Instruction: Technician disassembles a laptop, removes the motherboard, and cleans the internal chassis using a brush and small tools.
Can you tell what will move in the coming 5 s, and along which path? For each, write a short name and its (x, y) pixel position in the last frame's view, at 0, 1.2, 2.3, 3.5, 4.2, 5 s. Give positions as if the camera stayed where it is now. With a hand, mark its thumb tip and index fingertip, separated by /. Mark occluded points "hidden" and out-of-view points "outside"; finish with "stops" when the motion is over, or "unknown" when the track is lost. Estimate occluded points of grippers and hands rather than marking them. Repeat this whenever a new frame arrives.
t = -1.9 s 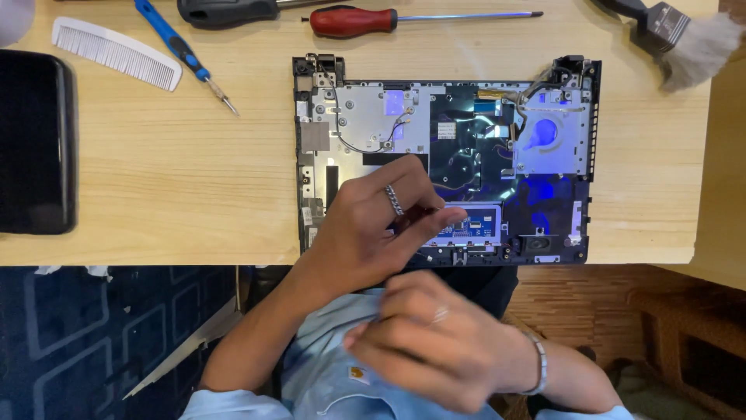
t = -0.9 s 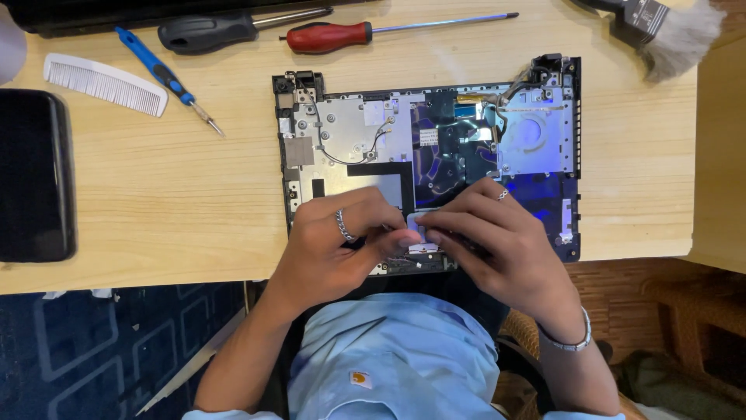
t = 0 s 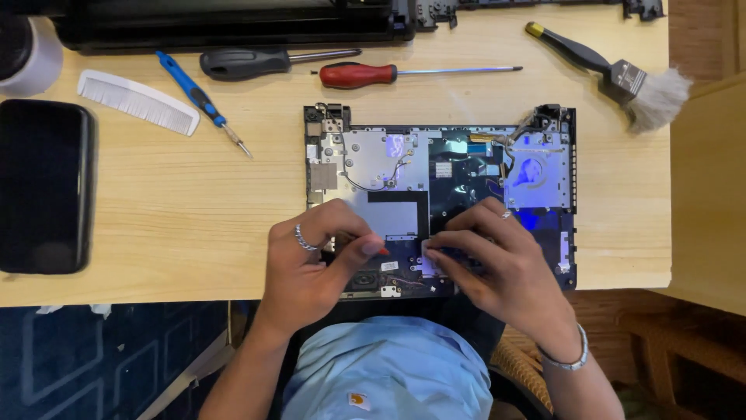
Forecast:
left hand: (376, 242)/(371, 246) (300, 325)/(299, 319) (423, 272)/(418, 276) (467, 286)/(446, 284) (464, 291)/(427, 276) (458, 298)/(434, 276)
right hand: (426, 254)/(430, 243) (225, 161)/(212, 149) (459, 236)/(451, 212) (451, 288)/(433, 273) (447, 289)/(425, 266) (435, 281)/(426, 273)

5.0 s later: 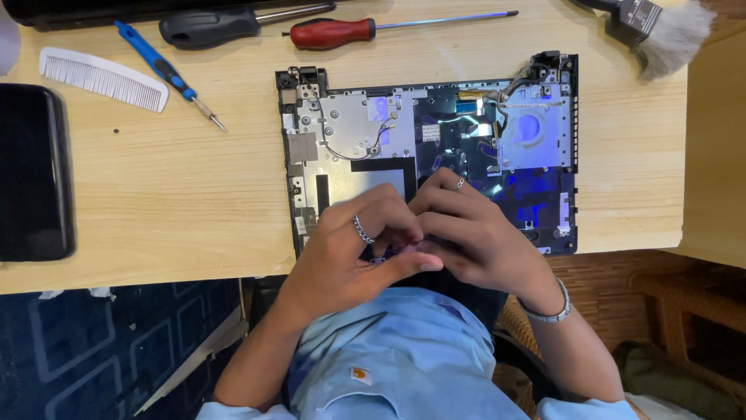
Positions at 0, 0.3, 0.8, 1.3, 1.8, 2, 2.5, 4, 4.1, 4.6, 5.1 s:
small red precision screwdriver: hidden hidden (357, 229) (208, 262) (159, 264) (162, 267) (162, 263) (166, 260) (162, 261) (424, 258) (532, 222)
left hand: (436, 264)/(413, 242) (423, 243)/(406, 239) (386, 231)/(373, 226) (190, 259)/(191, 257) (135, 249)/(137, 257) (142, 253)/(140, 258) (138, 247)/(138, 255) (137, 244)/(136, 256) (130, 247)/(128, 257) (415, 250)/(427, 250) (537, 223)/(531, 216)
right hand: (415, 247)/(409, 240) (424, 221)/(395, 220) (401, 258)/(391, 233) (330, 225)/(332, 216) (124, 139)/(123, 132) (139, 131)/(126, 122) (144, 150)/(126, 142) (157, 158)/(119, 135) (195, 147)/(160, 119) (517, 216)/(493, 201) (546, 222)/(530, 209)

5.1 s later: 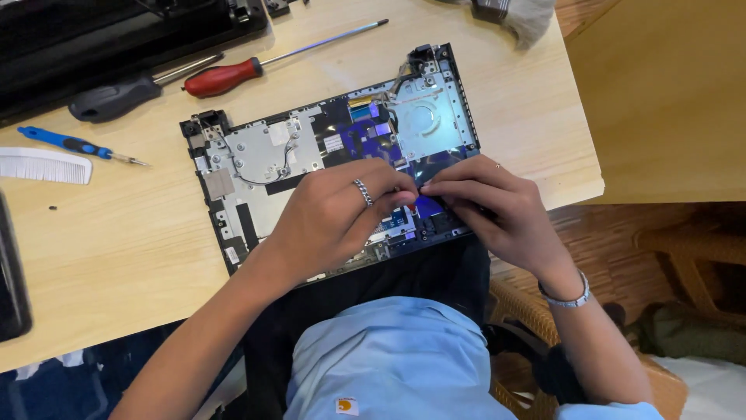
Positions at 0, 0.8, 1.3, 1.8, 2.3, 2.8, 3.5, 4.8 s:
small red precision screwdriver: (408, 198) hidden hidden hidden hidden (297, 222) (153, 253) (153, 253)
left hand: (408, 198)/(410, 193) (442, 210)/(426, 210) (431, 206)/(421, 202) (442, 222)/(451, 191) (426, 209)/(395, 209) (324, 222)/(307, 231) (115, 245)/(118, 258) (121, 242)/(119, 258)
right hand: (447, 197)/(428, 188) (430, 206)/(439, 212) (426, 214)/(418, 202) (430, 215)/(425, 205) (448, 195)/(418, 194) (406, 213)/(417, 200) (415, 228)/(405, 204) (408, 221)/(416, 203)

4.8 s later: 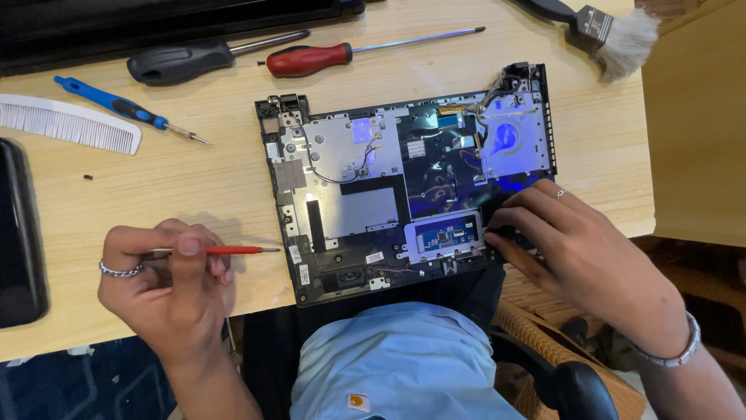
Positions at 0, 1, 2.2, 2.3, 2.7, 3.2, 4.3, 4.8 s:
small red precision screwdriver: (221, 250) (103, 326) (131, 313) (133, 314) hidden hidden hidden hidden
thin speaker wire with white connector: (402, 271) (402, 271) (402, 271) (402, 271) (402, 271) hidden hidden (415, 254)
left hand: (192, 235)/(182, 251) (19, 321)/(57, 339) (45, 304)/(81, 311) (40, 309)/(85, 309) (309, 268)/(309, 275) (410, 265)/(408, 255) (417, 250)/(414, 252) (409, 244)/(411, 247)
right hand: (487, 242)/(497, 224) (175, 189)/(203, 186) (481, 210)/(462, 191) (499, 230)/(488, 212) (497, 236)/(498, 225) (490, 249)/(497, 237) (482, 243)/(478, 238) (478, 243)/(479, 235)

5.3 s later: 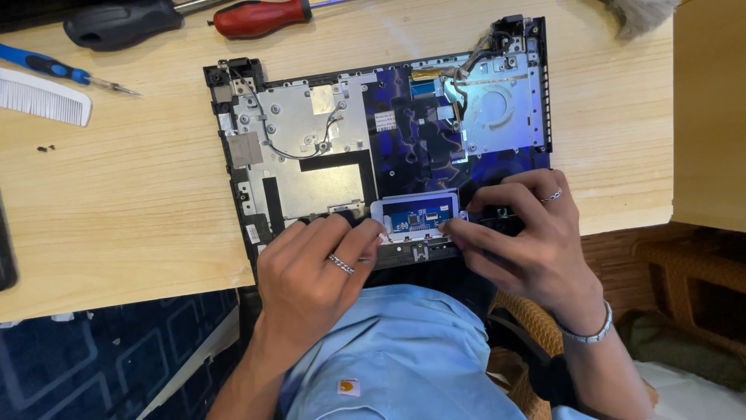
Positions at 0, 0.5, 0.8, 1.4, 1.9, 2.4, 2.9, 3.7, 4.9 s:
metal touchpad bracket: (416, 217) (415, 219) (416, 218) (414, 218) (416, 216) (414, 217) (416, 219) (421, 227) (480, 162)
thin speaker wire with white connector: (387, 239) (389, 254) (385, 244) (370, 255) (385, 252) (401, 248) (409, 266) (401, 275) (379, 265)
left hand: (375, 229)/(375, 229) (383, 246)/(384, 243) (368, 228)/(386, 235) (387, 231)/(388, 241) (382, 222)/(390, 229) (384, 238)/(392, 253) (406, 269)/(384, 268) (397, 293)/(376, 281) outside
right hand: (452, 232)/(451, 223) (452, 224)/(454, 222) (452, 228)/(452, 222) (453, 226)/(456, 217) (452, 226)/(456, 219) (456, 231)/(450, 221) (462, 219)/(459, 180) (452, 225)/(465, 217) (509, 174)/(538, 174)

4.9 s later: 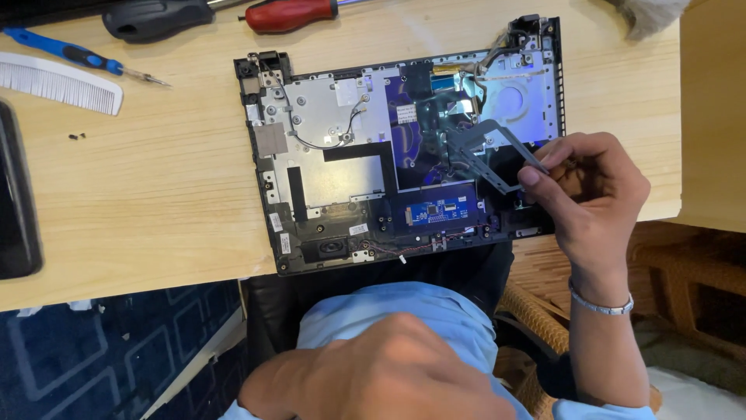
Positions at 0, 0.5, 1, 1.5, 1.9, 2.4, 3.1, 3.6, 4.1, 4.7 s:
small red precision screwdriver: hidden (222, 259) hidden hidden hidden (211, 279) hidden hidden hidden hidden
metal touchpad bracket: (495, 155) (496, 171) (423, 142) (82, 134) (85, 139) stops
blue precision screwdriver: (82, 56) (82, 56) (82, 56) (82, 56) (68, 47) (66, 44) (85, 40) stops
white plastic comb: (56, 82) (56, 82) (56, 82) (56, 82) (56, 82) (46, 66) (56, 64) stops
left hand: outside (232, 207)/(251, 200) (220, 216)/(240, 203) (181, 226)/(200, 210) (190, 235)/(199, 215) (198, 231)/(205, 215) (266, 190)/(249, 172) (387, 263)/(384, 231) (406, 270)/(403, 269) (298, 247)/(295, 219)
right hand: (525, 167)/(553, 166) (530, 166)/(551, 169) (460, 131)/(479, 129) (118, 125)/(107, 113) (105, 111)/(101, 106) (121, 94)/(79, 78) (448, 90)/(465, 69) (448, 90)/(464, 74) (451, 85)/(468, 73) (451, 81)/(468, 73)

